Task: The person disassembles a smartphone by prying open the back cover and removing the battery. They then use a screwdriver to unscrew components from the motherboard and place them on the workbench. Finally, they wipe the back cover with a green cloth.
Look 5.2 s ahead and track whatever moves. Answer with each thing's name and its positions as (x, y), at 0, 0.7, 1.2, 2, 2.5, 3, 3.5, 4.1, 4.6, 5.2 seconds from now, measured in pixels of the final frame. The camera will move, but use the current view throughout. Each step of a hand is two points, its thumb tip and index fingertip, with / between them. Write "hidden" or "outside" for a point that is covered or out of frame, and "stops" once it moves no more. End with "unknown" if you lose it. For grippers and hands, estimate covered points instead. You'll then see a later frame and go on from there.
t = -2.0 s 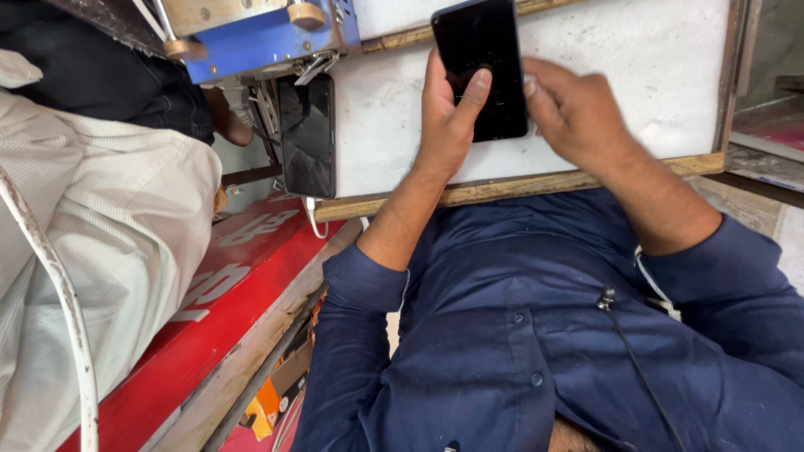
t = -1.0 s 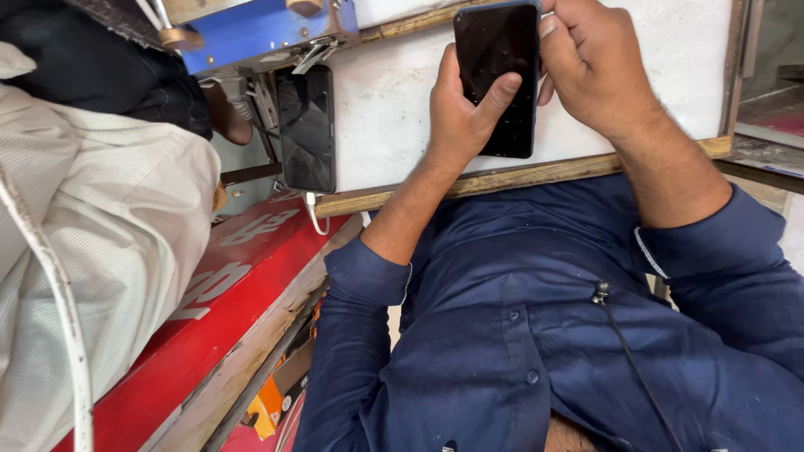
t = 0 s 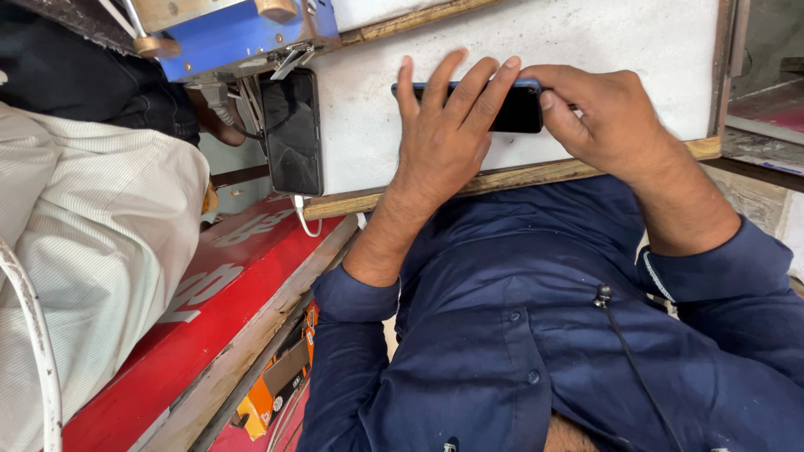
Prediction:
smartphone body with screen and battery: (477, 105) (471, 84) (468, 77) (489, 47) (488, 68) (481, 67) (478, 77) (465, 89) (475, 122) (480, 112)
left hand: (490, 112)/(516, 61) (465, 89)/(429, 33) (465, 79)/(449, 17) (516, 89)/outside (484, 135)/(471, 50) (485, 138)/(464, 48) (463, 144)/(469, 61) (439, 148)/(468, 81) (438, 160)/(495, 114) (436, 143)/(491, 104)
right hand: (539, 97)/(526, 71) (535, 106)/(525, 92) (524, 112)/(506, 93) (514, 79)/(498, 38) (529, 66)/(520, 30) (510, 91)/(513, 22) (520, 81)/(510, 43) (533, 89)/(503, 70) (540, 105)/(506, 87) (540, 81)/(513, 91)

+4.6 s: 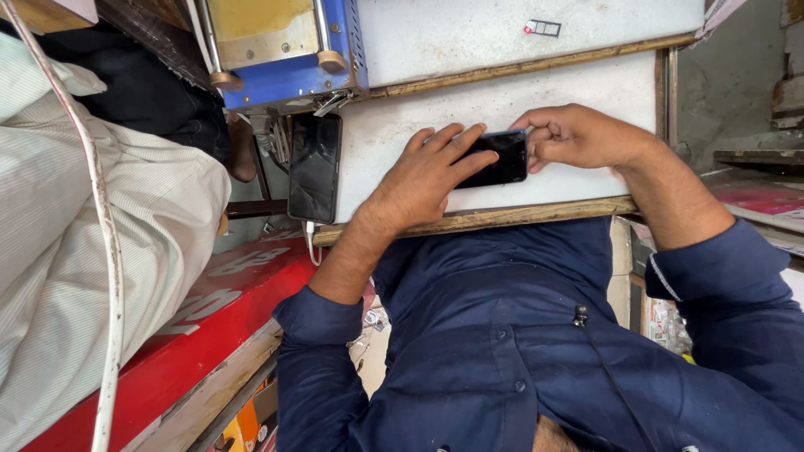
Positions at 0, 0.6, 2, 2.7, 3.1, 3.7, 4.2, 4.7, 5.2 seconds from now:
smartphone body with screen and battery: (477, 159) (482, 150) (475, 133) (451, 129) (411, 138) (383, 151) (359, 157) (427, 128) (455, 55)
dark blue phone back cover: hidden hidden (515, 129) (491, 134) (487, 132) (489, 131) (489, 135) (494, 134) (484, 135)
blue fingerprint sensor with orange flex cable: hidden hidden hidden (477, 137) (433, 134) hidden hidden hidden hidden
left hand: (444, 189)/(495, 153) (443, 176)/(492, 145) (463, 175)/(463, 142) (446, 174)/(431, 146) (423, 175)/(394, 118) (398, 186)/(361, 132) (374, 190)/(326, 142) (404, 152)/(410, 105) (441, 41)/(433, 18)
right hand: (529, 150)/(502, 135) (529, 132)/(507, 139) (522, 124)/(512, 97) (530, 125)/(523, 91) (536, 126)/(531, 93) (538, 128)/(536, 95) (536, 129)/(532, 96) (530, 131)/(534, 94) (545, 129)/(550, 99)

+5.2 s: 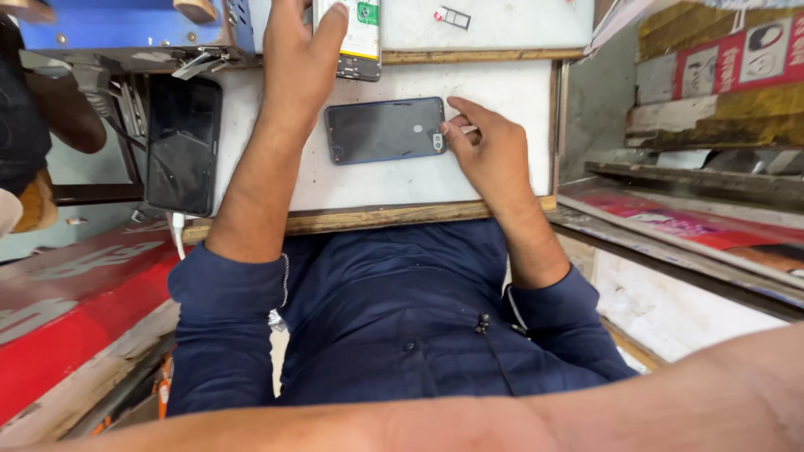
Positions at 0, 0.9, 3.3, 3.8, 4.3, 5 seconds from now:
smartphone body with screen and battery: (352, 28) outside stops
left hand: (338, 10)/outside (163, 164)/(148, 156) (331, 180)/(331, 169) (330, 181)/(330, 170) (332, 181)/(331, 169) (322, 175)/(315, 153)
right hand: (447, 128)/(453, 97) (542, 127)/(587, 83) unknown

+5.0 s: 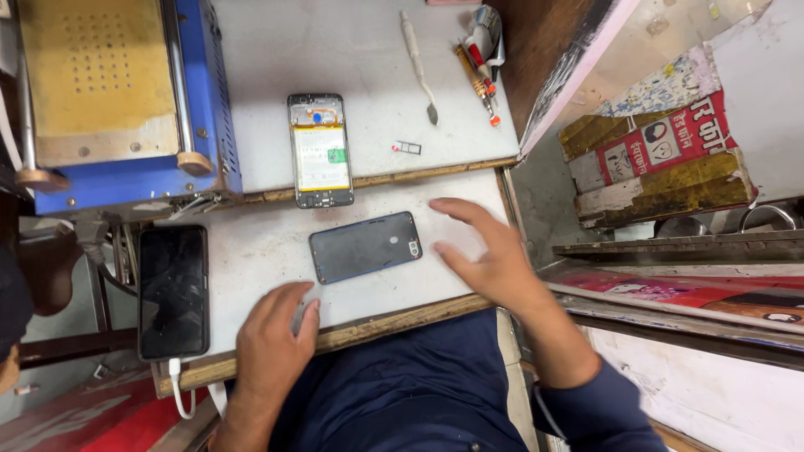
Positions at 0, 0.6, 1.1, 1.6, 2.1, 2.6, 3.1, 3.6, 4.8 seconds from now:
smartphone body with screen and battery: (320, 149) (320, 149) (321, 145) (336, 220) (357, 221) stops
dark blue phone back cover: (366, 247) (365, 247) (369, 252) (376, 280) stops
red-handled screwdriver: (480, 63) (480, 63) (480, 63) (480, 63) (480, 63) (473, 57) (461, 65) (462, 47) (272, 279)
blue fingerprint sensor with orange flex cable: (319, 118) (319, 118) (319, 118) (361, 208) (385, 215) stops
left hand: (315, 303)/(307, 283) (324, 282)/(313, 260) (356, 192)/(310, 152) (317, 266)/(315, 221) (334, 257)/(341, 216) (298, 264)/(300, 253) (301, 264)/(302, 254) (302, 264)/(303, 255) (279, 273)/(286, 280)
right hand: (434, 246)/(434, 198) (406, 273)/(409, 217) (403, 280)/(403, 220) (423, 301)/(418, 255) (430, 281)/(424, 237) (481, 89)/(484, 86) (470, 84)/(472, 64) (463, 64)/(472, 43) (421, 266)/(413, 239)

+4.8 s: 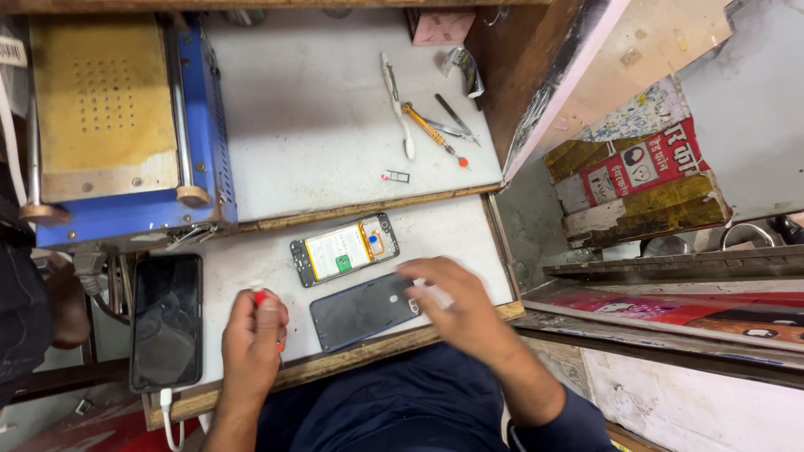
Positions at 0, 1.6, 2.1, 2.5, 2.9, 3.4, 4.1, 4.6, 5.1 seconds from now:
red-handled screwdriver: (264, 308) (288, 316) (308, 310) (306, 296) (289, 280) (281, 279) (350, 220) (348, 224) (309, 218)
left hand: (271, 302)/(278, 309) (299, 315)/(294, 307) (317, 315)/(303, 305) (311, 302)/(294, 284) (305, 279)/(289, 261) (286, 279)/(284, 266) (360, 222)/(345, 193) (357, 226)/(343, 202) (320, 217)/(289, 188)

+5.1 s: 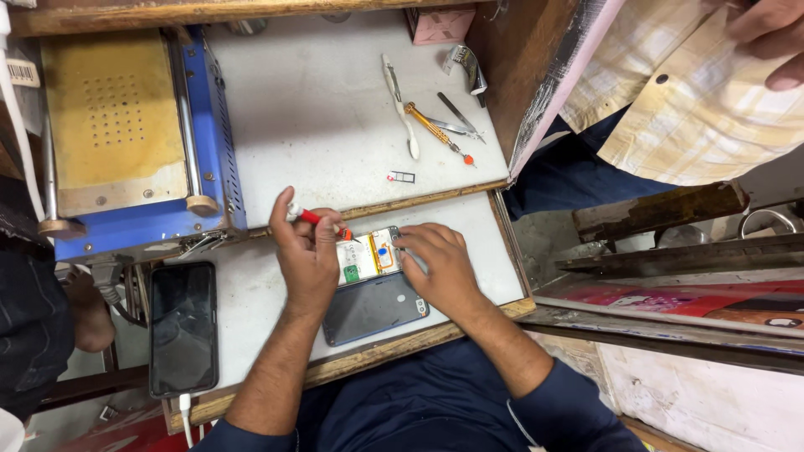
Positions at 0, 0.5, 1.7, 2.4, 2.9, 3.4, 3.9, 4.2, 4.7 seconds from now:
red-handled screwdriver: (317, 220) (321, 223) (322, 223) (325, 225) (329, 224) (343, 231) (303, 251) (352, 266) (359, 265)
blue fingerprint sensor with orange flex cable: (383, 254) (378, 252) (380, 246) (393, 239) (396, 268) (399, 301) stops
left hand: (328, 219)/(296, 190) (328, 221)/(299, 192) (331, 221)/(303, 192) (332, 222)/(307, 192) (337, 221)/(309, 190) (353, 230)/(327, 196) (317, 249)/(286, 221) (362, 267)/(344, 249) (372, 265)/(357, 246)
right hand: (403, 256)/(398, 243) (381, 241)/(379, 235) (386, 254)/(381, 224) (397, 244)/(400, 218) (398, 282)/(389, 264) (407, 253)/(400, 244) (410, 244)/(403, 235) (407, 248)/(400, 238) (406, 250)/(400, 240)

